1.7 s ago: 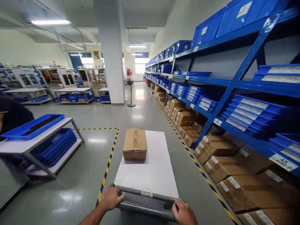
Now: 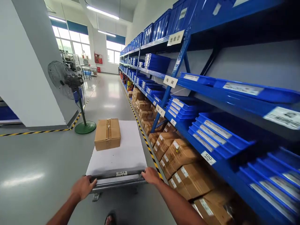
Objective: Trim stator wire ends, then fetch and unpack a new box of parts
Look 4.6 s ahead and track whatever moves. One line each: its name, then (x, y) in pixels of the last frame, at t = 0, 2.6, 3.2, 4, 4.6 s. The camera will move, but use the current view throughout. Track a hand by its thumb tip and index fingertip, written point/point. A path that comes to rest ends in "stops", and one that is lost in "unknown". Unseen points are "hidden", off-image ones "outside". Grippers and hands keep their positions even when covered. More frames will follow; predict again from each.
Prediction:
white-topped push cart with grey handle: (118, 153) (117, 79) (115, 77) (115, 74) (114, 73)
taped cardboard box: (108, 134) (114, 76) (113, 74) (113, 72) (112, 71)
left hand: (96, 179)/(92, 187) (114, 80)/(114, 81) (114, 78)/(113, 78) (114, 75)/(114, 75) (114, 73)/(114, 74)
right hand: (142, 173)/(146, 175) (122, 81)/(122, 82) (120, 79)/(121, 79) (119, 76)/(120, 76) (119, 74)/(119, 75)

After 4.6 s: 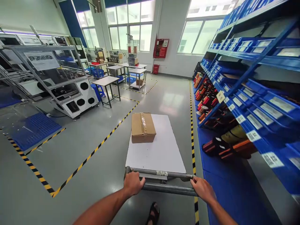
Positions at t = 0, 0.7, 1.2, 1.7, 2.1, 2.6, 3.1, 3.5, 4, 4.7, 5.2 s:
white-topped push cart with grey handle: (155, 149) (155, 96) (151, 83) (144, 76) (140, 73) (132, 70) (123, 68) (116, 67) (106, 65) (94, 64) (86, 63)
taped cardboard box: (143, 128) (147, 88) (144, 78) (138, 73) (134, 70) (126, 68) (119, 66) (112, 64) (102, 63) (90, 62) (82, 61)
left hand: (145, 177)/(138, 180) (154, 103)/(151, 105) (150, 88)/(149, 90) (145, 80)/(144, 81) (141, 75)/(141, 76) (135, 72)/(135, 73) (126, 70)/(127, 71) (118, 68)/(119, 69) (108, 67)/(108, 68) (94, 66)/(94, 67) (86, 65)/(86, 66)
right hand: (192, 180)/(193, 186) (171, 102)/(173, 104) (161, 86)/(163, 88) (153, 78)/(155, 79) (148, 74)/(149, 75) (139, 71)/(140, 71) (130, 68)/(131, 69) (123, 67)/(123, 68) (113, 66)/(113, 67) (100, 65)/(101, 66) (92, 64)/(93, 64)

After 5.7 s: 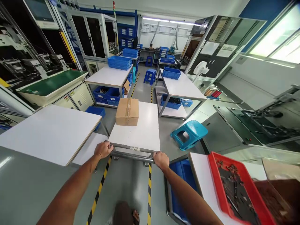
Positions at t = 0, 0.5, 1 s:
white-topped push cart with grey handle: (137, 129) (141, 96) (145, 81)
taped cardboard box: (127, 112) (136, 84) (141, 73)
left hand: (113, 147)/(109, 149) (124, 103)/(122, 103) (133, 85)/(131, 86)
right hand: (154, 155)/(157, 157) (149, 109)/(151, 111) (151, 90)/(152, 91)

